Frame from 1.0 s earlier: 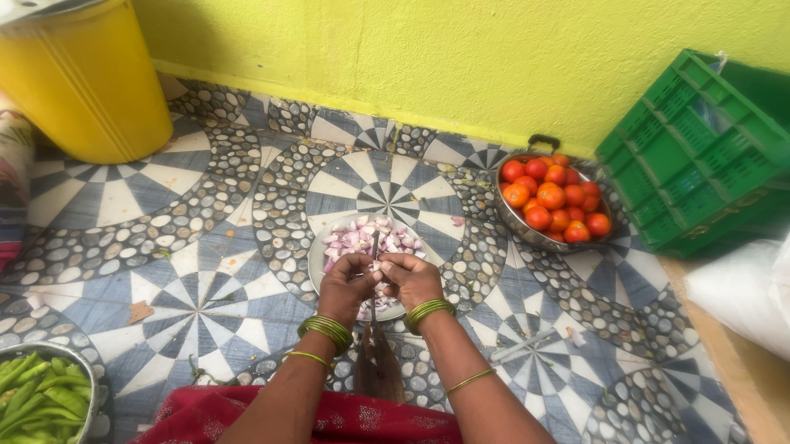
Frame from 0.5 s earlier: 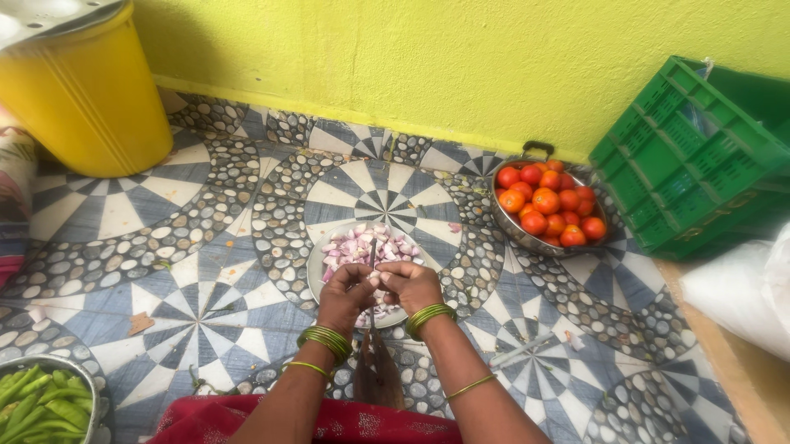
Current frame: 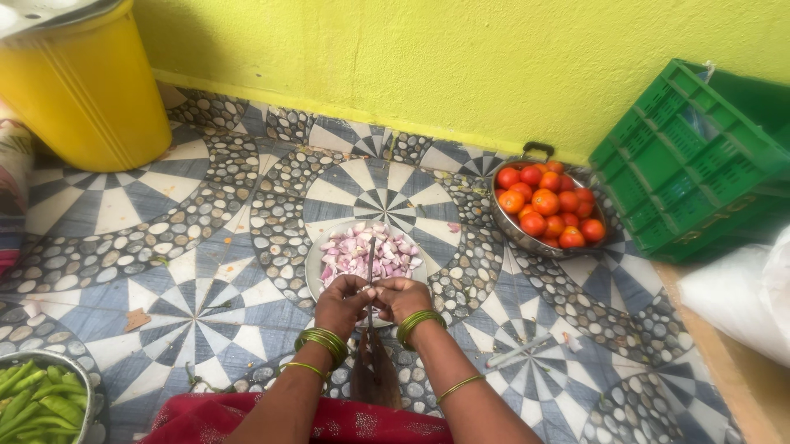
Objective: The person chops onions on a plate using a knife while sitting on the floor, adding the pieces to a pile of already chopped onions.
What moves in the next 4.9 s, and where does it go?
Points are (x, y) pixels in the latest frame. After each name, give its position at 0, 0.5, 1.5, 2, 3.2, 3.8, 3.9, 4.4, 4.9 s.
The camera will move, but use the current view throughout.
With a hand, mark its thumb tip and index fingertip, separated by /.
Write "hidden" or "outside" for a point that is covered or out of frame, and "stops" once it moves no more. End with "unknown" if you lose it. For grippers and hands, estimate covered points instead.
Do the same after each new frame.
left hand: (374, 290)/(367, 287) (370, 281)/(367, 274) (350, 282)/(356, 273) (318, 288)/(304, 286) (319, 328)/(312, 325) (320, 316)/(311, 314) (325, 298)/(318, 293) (363, 284)/(361, 271) (372, 280)/(369, 275)
right hand: (378, 288)/(374, 285) (377, 276)/(375, 273) (401, 263)/(396, 251) (383, 273)/(379, 260) (398, 284)/(399, 284) (397, 302)/(389, 299) (396, 299)/(387, 293) (384, 279)/(381, 285) (381, 273)/(379, 268)

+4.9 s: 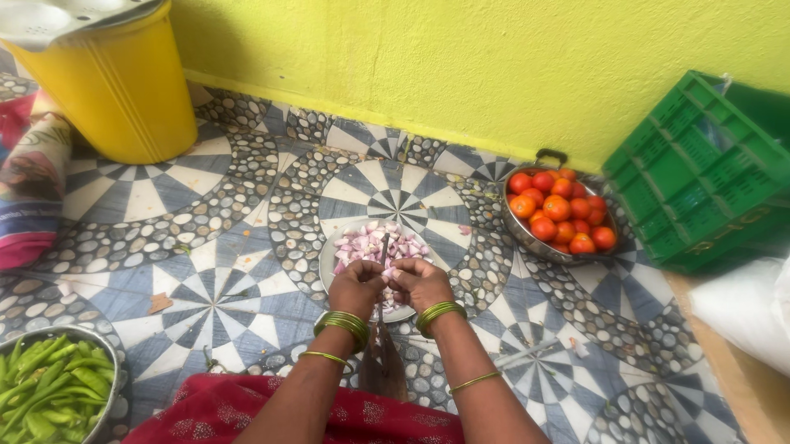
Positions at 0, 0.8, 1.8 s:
right hand: (396, 271)/(393, 266) (390, 265)/(389, 262) (385, 285)/(383, 285)

